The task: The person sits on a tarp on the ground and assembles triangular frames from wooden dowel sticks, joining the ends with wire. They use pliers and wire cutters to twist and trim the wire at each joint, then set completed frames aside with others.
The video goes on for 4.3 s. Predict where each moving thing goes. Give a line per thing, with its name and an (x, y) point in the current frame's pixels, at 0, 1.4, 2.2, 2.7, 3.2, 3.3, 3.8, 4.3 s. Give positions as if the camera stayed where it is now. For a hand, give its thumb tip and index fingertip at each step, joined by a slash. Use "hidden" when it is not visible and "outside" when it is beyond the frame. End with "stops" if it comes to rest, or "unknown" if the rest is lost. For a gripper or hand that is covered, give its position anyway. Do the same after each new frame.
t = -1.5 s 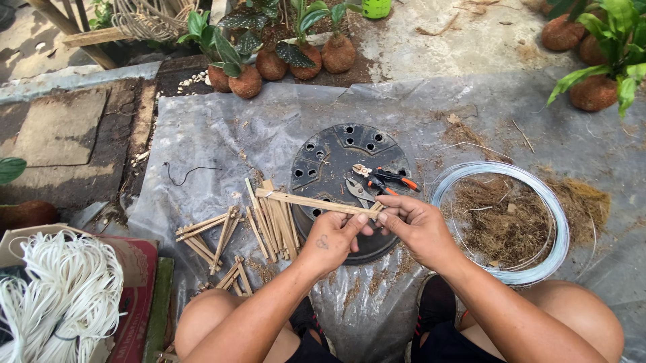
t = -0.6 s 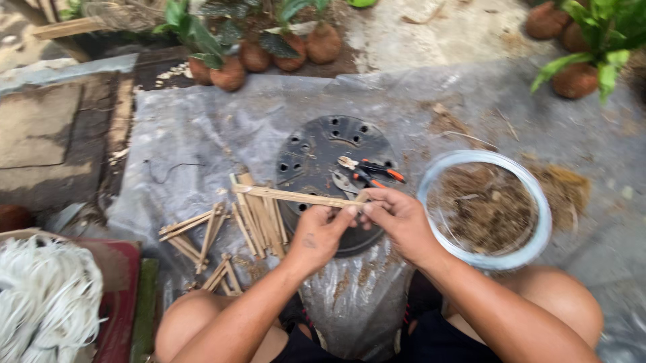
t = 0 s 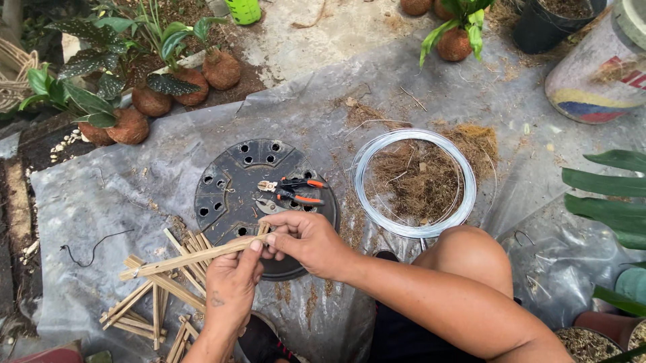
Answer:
wooden stick frame: (194, 258) (222, 231) (168, 277) (72, 294) (60, 302) (47, 307) (55, 350) (87, 358)
coil of silver wire: (415, 184) (423, 156) (339, 266) (275, 274) (282, 273) (274, 279) (295, 307) (335, 311)
left hand: (254, 245)/(265, 246) (272, 219)/(273, 214) (210, 273)/(235, 268) (136, 270)/(157, 267) (120, 277)/(153, 276) (104, 280)/(141, 277) (121, 324)/(151, 320) (156, 330)/(183, 326)
right hand: (252, 232)/(238, 213) (406, 164)/(408, 167) (277, 275)/(276, 270) (174, 289)/(165, 273) (181, 271)/(177, 257) (183, 262)/(175, 250) (179, 323)/(169, 312) (210, 334)/(201, 323)

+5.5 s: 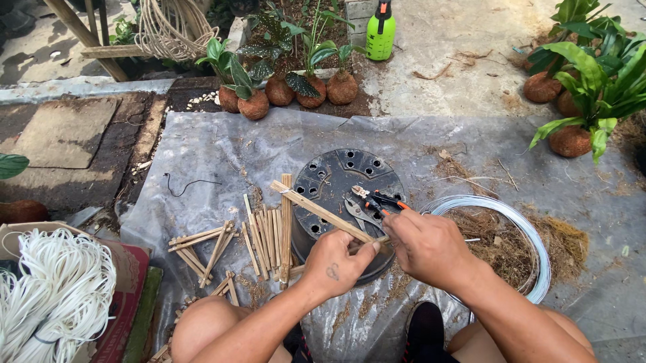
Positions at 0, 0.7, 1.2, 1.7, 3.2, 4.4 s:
wooden stick frame: (323, 213) (315, 208) (324, 231) (325, 223) (320, 210) (328, 229)
left hand: (375, 246)/(372, 242) (360, 217)/(362, 230) (368, 230)/(359, 219) (372, 224)/(361, 218) (360, 246)/(354, 245) (361, 266)/(358, 275)
right hand: (392, 233)/(390, 225) (375, 241)/(372, 237) (394, 243)/(387, 239) (398, 239)/(397, 220) (387, 248)/(378, 235) (383, 258)/(374, 256)

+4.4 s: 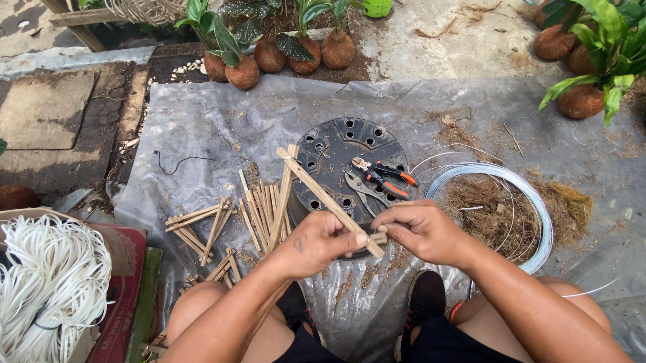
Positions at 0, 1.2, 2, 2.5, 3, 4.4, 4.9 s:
wooden stick frame: (328, 202) (303, 206) (320, 220) (324, 222) (316, 219) (256, 165) (280, 165)
orange and black wire cutters: (381, 174) (381, 174) (381, 174) (381, 174) (381, 174) (407, 147) (372, 208)
left hand: (364, 238)/(361, 247) (342, 186)/(359, 192) (352, 191)/(352, 178) (355, 194)/(350, 174) (352, 194)/(356, 171) (312, 164)/(321, 152) (335, 174)/(347, 164)
right hand: (386, 228)/(377, 227) (361, 204)/(366, 201) (356, 178)/(360, 183) (360, 165)/(356, 178) (360, 172)/(359, 187) (397, 159)/(384, 147) (386, 235)/(362, 217)

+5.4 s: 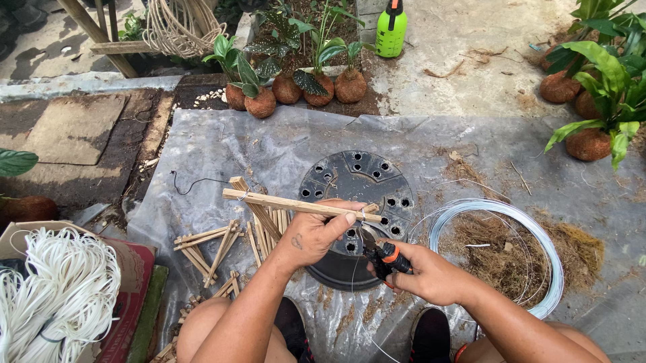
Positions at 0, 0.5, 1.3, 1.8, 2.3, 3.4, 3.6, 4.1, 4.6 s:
wooden stick frame: (301, 206) (301, 210) (282, 201) (256, 207) (267, 216) (270, 221) (270, 227) (271, 232) (271, 237)
orange and black wire cutters: (382, 255) (381, 258) (365, 268) (391, 207) (392, 214) stops
gray metal pliers: (363, 228) (363, 228) (363, 228) (363, 228) (356, 224) (416, 241) (369, 259) (356, 261) (353, 264)
left hand: (351, 217)/(362, 208) (351, 221)/(361, 213) (332, 206)/(339, 197) (301, 223)/(304, 213) (323, 220)/(332, 208) (325, 212)/(334, 197) (328, 214)/(337, 199) (330, 220)/(337, 203) (333, 226)/(336, 206)
right hand: (392, 281)/(372, 262) (391, 282)/(376, 272) (382, 288)/(368, 269) (385, 220)/(403, 197) (356, 241)/(363, 217) (400, 236)/(394, 198) (374, 270)/(362, 229) (366, 279)/(354, 236) (362, 277)/(355, 232)

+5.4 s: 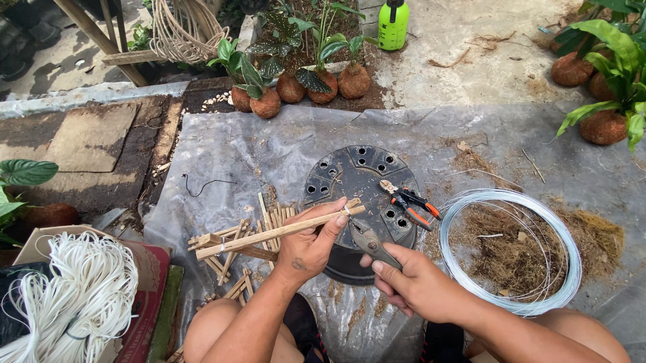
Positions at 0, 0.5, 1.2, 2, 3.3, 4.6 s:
wooden stick frame: (281, 232) (282, 221) (301, 223) (301, 222) (292, 215) (299, 207)
gray metal pliers: (373, 247) (377, 256) (377, 225) (374, 226) (385, 231) (377, 230)
left hand: (342, 218)/(345, 200) (345, 209)/(349, 192) (349, 206)/(349, 191) (349, 207)/(347, 193) (346, 204)/(346, 193) (344, 202)/(345, 201)
right hand: (376, 267)/(366, 269) (387, 271)/(356, 262) (387, 252)/(382, 205) (388, 253)/(379, 204) (392, 257)/(383, 212) (398, 261)/(375, 211)

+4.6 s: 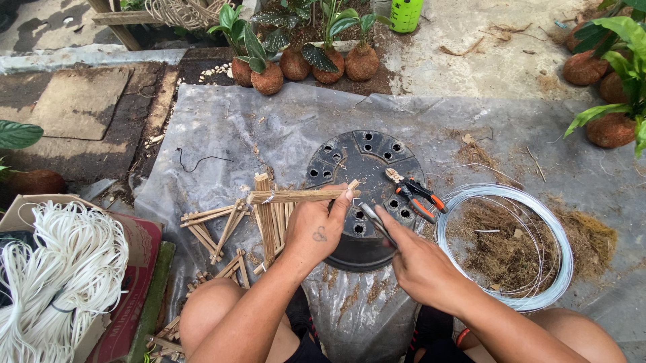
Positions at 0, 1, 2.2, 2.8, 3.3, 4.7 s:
gray metal pliers: (378, 224) (383, 233) (383, 235) (389, 240) (391, 240) (403, 210)
left hand: (349, 193)/(348, 192) (355, 200)/(356, 190) (349, 193)/(350, 193) (356, 199)/(361, 189) (356, 200)/(362, 191) (352, 187)/(359, 186)
right hand: (398, 257)/(379, 204) (382, 248)/(364, 234) (390, 257)/(382, 223) (402, 258)/(377, 230) (400, 257)/(376, 235) (411, 234)/(405, 189)

